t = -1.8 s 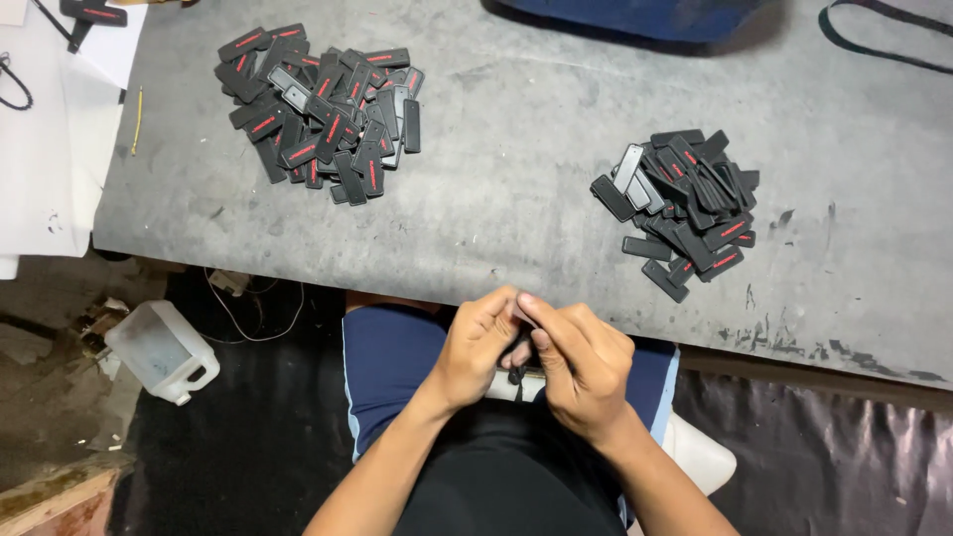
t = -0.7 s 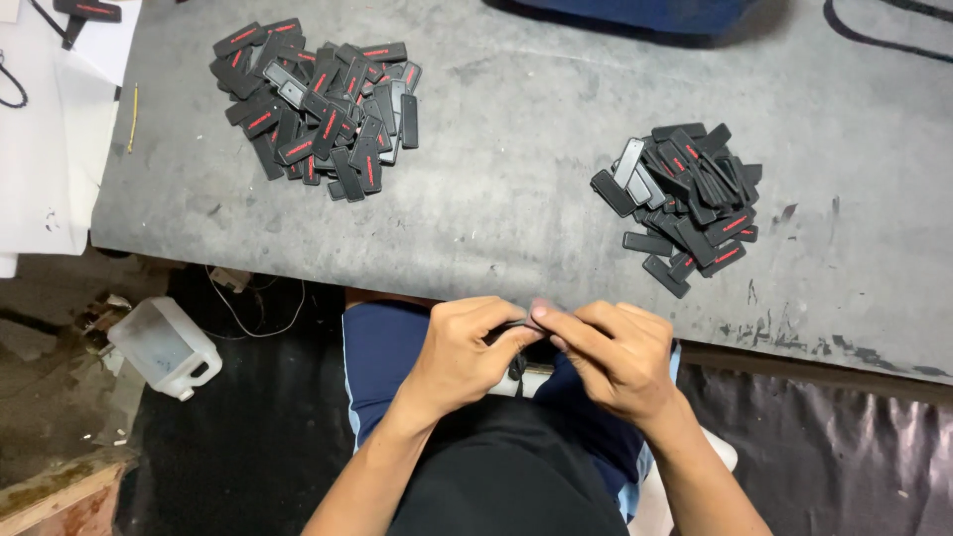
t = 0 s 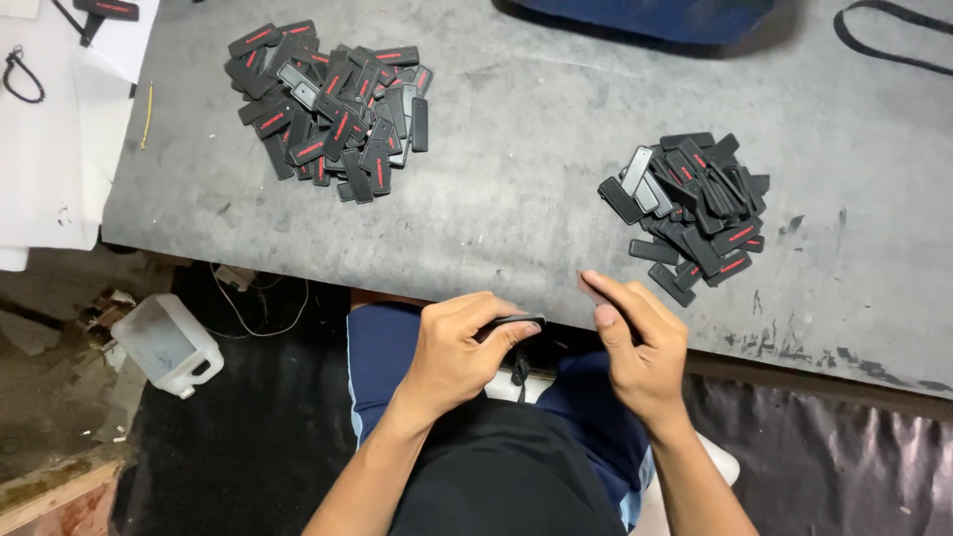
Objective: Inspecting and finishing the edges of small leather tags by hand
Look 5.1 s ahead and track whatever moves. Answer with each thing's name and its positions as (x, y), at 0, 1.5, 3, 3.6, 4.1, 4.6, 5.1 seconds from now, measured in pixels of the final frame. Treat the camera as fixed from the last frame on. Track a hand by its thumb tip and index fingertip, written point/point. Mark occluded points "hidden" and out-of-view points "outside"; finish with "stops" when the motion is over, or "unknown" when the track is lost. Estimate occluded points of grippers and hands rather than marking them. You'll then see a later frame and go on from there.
black leather tag with red lettering: (514, 320) (524, 299) (352, 87) stops
black leather tag: (619, 201) (619, 201) (550, 254) (524, 315) stops
brown sandpaper strip: (594, 293) (559, 281) (581, 252) (541, 284) (507, 345) (505, 348) (523, 319)
left hand: (534, 320)/(526, 326) (524, 306)/(517, 283) (534, 232)/(550, 236) (528, 265)/(541, 291) (532, 273)/(541, 302) (536, 271)/(536, 304) (539, 273)/(549, 301)
right hand: (600, 302)/(580, 272) (549, 300)/(544, 259) (553, 261)/(604, 219) (546, 304)/(541, 269) (520, 355)/(510, 330) (533, 357)/(505, 335) (533, 338)/(522, 312)

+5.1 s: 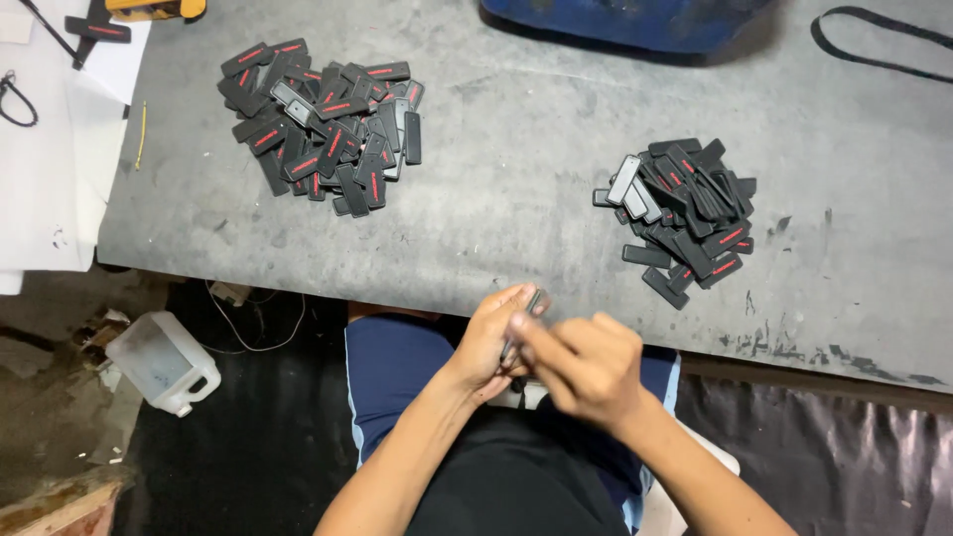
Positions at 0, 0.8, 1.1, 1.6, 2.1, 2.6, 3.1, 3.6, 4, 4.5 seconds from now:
black leather tag: (521, 322) (521, 341) (521, 345) (526, 343) (528, 328) (525, 324) (524, 322) (525, 323) (519, 342) (526, 333)
brown sandpaper strip: (518, 331) (537, 306) (538, 310) (544, 310) (515, 349) (510, 362) (508, 362) (514, 347) (527, 331) (519, 349)
left hand: (533, 284)/(543, 311) (533, 288)/(540, 313) (534, 294)/(537, 320) (536, 295)/(548, 321) (536, 290)/(527, 324) (536, 291)/(538, 319) stops
right hand: (529, 349)/(517, 324) (548, 326)/(540, 297) (547, 333)/(541, 305) (558, 329)/(549, 300) (540, 371)/(518, 337) (519, 391)/(496, 364) (518, 392)/(495, 362) (525, 376)/(507, 346) (544, 355)/(526, 327) (540, 375)/(516, 345)

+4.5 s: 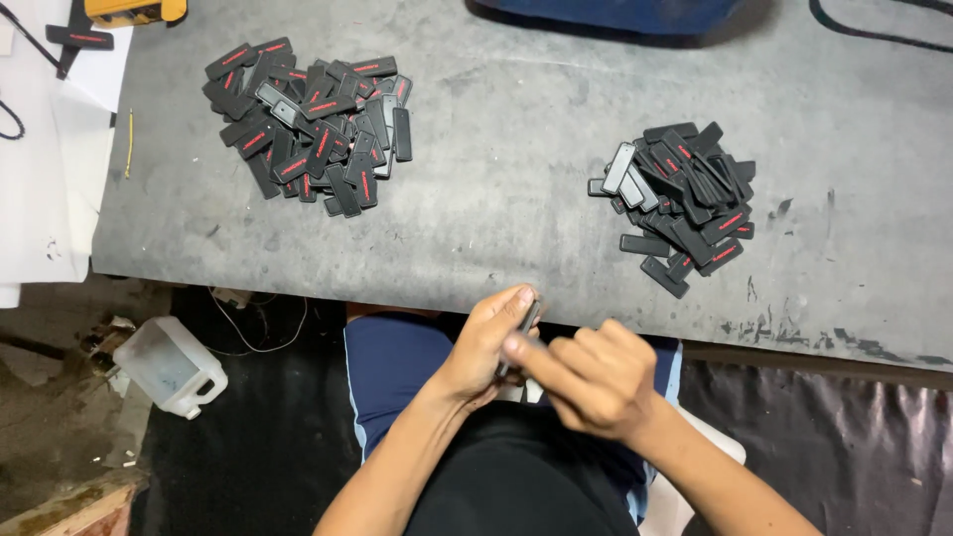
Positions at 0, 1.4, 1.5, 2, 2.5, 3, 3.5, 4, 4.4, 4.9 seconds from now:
black leather tag: (521, 329) (510, 338) (512, 337) (523, 348) (531, 358) (524, 338) (522, 331) (516, 328) stops
brown sandpaper strip: (515, 345) (615, 278) (597, 290) (578, 300) (598, 288) (549, 337) (545, 331) stops
left hand: (530, 291)/(536, 317) (526, 290)/(529, 322) (523, 288)/(530, 318) (527, 298)/(538, 335) (530, 313)/(537, 341) (544, 341)/(548, 341) (540, 336)/(541, 337) (532, 331)/(534, 338) (523, 323)/(528, 328) (531, 328)/(534, 335)
right hand: (537, 372)/(512, 342) (597, 282)/(604, 235) (564, 319)/(597, 252) (533, 336)/(588, 253) (600, 305)/(598, 245) (569, 357)/(555, 322) (561, 354)/(547, 317) stops

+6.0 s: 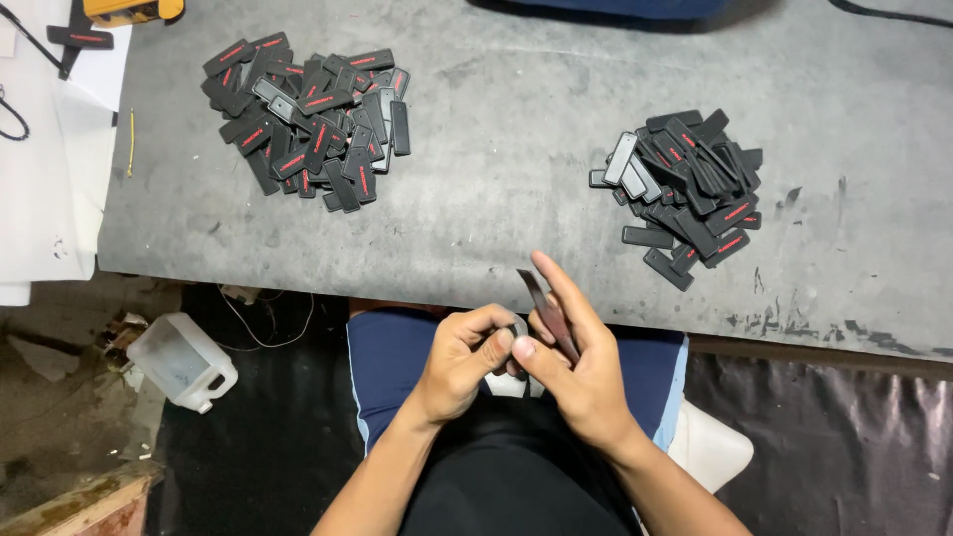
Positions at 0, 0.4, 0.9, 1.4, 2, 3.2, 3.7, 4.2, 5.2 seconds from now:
black leather tag: (518, 328) (518, 343) (515, 344) (515, 318) (500, 328) (504, 327) (504, 326) (504, 326) (497, 337)
brown sandpaper strip: (548, 313) (535, 297) (541, 305) (591, 331) (507, 342) (499, 355) (495, 362) (497, 340) (512, 304)
left hand: (510, 335)/(520, 351) (515, 333)/(524, 357) (533, 345)/(535, 367) (526, 335)/(502, 316) (498, 282)/(499, 329) (510, 285)/(499, 324) (512, 284)/(514, 323) (511, 286)/(514, 320) (509, 279)/(514, 314)
right hand: (518, 338)/(535, 255) (520, 325)/(518, 254) (528, 333)/(530, 253) (553, 336)/(597, 273) (520, 370)/(506, 332) (514, 379)/(489, 355) (504, 394)/(485, 365) (511, 369)/(496, 341) (529, 325)/(516, 296)

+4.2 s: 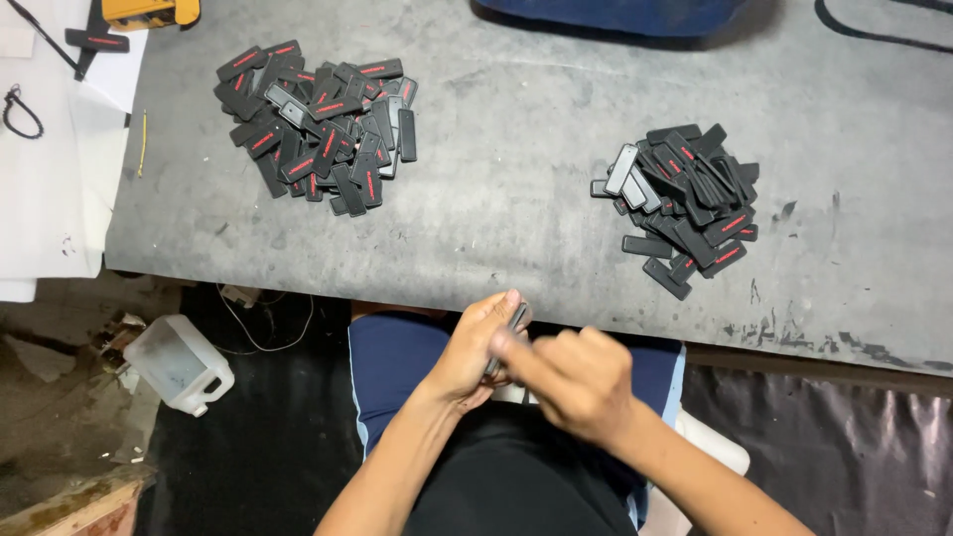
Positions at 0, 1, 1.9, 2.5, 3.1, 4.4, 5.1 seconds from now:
black leather tag: (508, 332) (501, 342) (509, 335) (512, 329) (504, 342) (526, 358) (524, 335)
brown sandpaper strip: (502, 344) (517, 309) (503, 367) (506, 356) (586, 281) (596, 272) (546, 334)
left hand: (514, 293)/(518, 326) (513, 286)/(518, 320) (520, 292)/(521, 329) (519, 293)/(516, 334) (509, 288)/(511, 329) (518, 313)/(525, 330) (541, 337)/(546, 337)
right hand: (515, 373)/(500, 345) (533, 330)/(520, 301) (513, 394)/(493, 371) (533, 381)/(500, 350) (566, 286)/(573, 232) (600, 289)/(602, 245) (560, 355)/(549, 323)

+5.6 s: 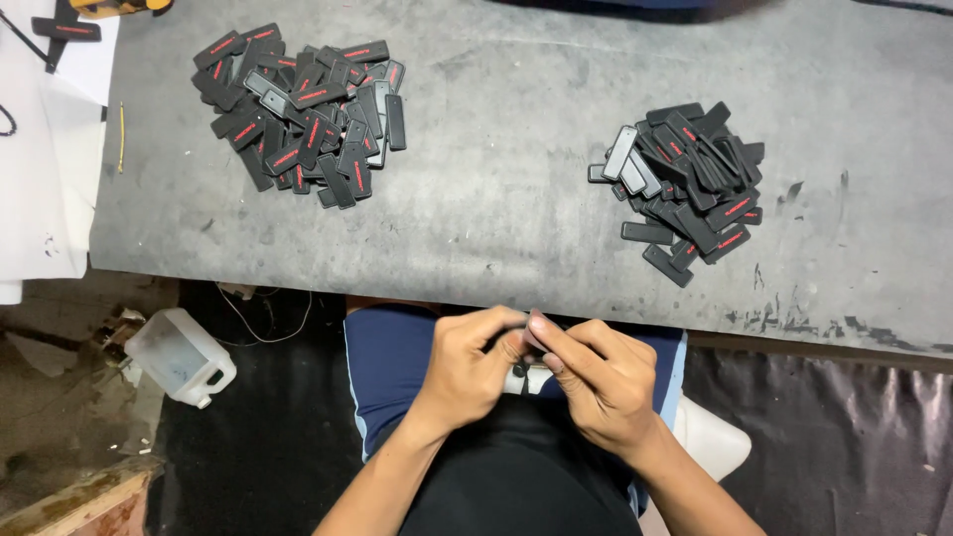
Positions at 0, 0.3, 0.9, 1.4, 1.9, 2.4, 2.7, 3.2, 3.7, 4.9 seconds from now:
black leather tag: (515, 331) (517, 336) (508, 319) (511, 323) (514, 328) (512, 330) (494, 303) (517, 333) (514, 348) (495, 306)
brown sandpaper strip: (536, 332) (539, 333) (527, 324) (529, 322) (532, 322) (530, 324) (530, 332) (527, 311) (544, 320) (532, 328)
left hand: (534, 330)/(540, 335) (542, 336)/(548, 341) (525, 317)/(533, 321) (536, 324)/(541, 334) (537, 328)/(542, 338) (535, 330)/(538, 339) (491, 302)/(500, 319) (517, 328)/(526, 353) (518, 339)/(522, 370) (509, 310)/(501, 320)
right hand: (553, 354)/(539, 322) (556, 348)/(541, 320) (545, 339)/(530, 313) (549, 339)/(534, 311) (547, 335)/(534, 309) (546, 336)/(530, 310) (547, 350)/(535, 323) (544, 322)/(518, 296) (561, 343)/(539, 315) (546, 349)/(538, 314)

